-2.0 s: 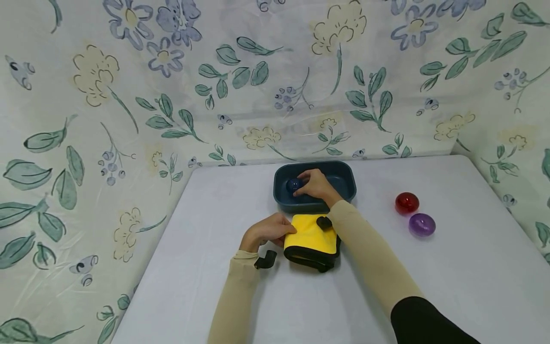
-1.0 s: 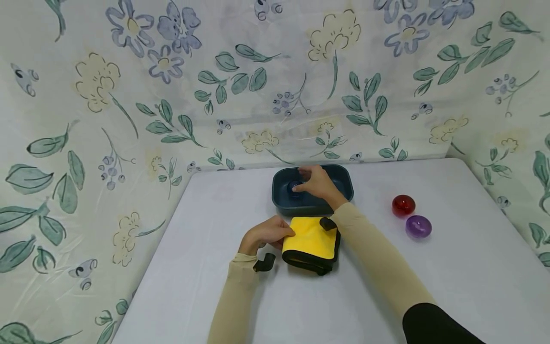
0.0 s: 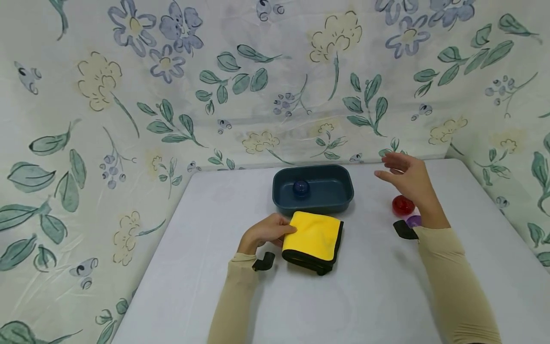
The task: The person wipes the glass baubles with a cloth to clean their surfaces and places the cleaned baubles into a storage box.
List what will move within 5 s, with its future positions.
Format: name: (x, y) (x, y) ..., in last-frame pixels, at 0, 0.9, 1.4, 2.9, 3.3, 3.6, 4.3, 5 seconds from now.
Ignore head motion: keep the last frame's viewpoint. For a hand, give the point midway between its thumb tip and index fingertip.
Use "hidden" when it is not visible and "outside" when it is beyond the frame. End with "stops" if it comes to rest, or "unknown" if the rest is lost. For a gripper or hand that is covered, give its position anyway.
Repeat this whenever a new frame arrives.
yellow cloth with dark trim: (313, 240) (313, 240) (314, 239) (311, 235) (308, 225) (306, 220) (305, 213) (304, 212)
red glass bauble: (403, 205) (403, 206) (403, 206) (373, 194) (360, 191) (348, 191) (325, 198) (318, 203)
left hand: (283, 231) (283, 231) (283, 229) (286, 221) (285, 212) (283, 208) (280, 199) (286, 203)
right hand: (364, 162) (387, 199) (388, 203) (358, 191) (345, 188) (334, 189) (312, 196) (304, 200)

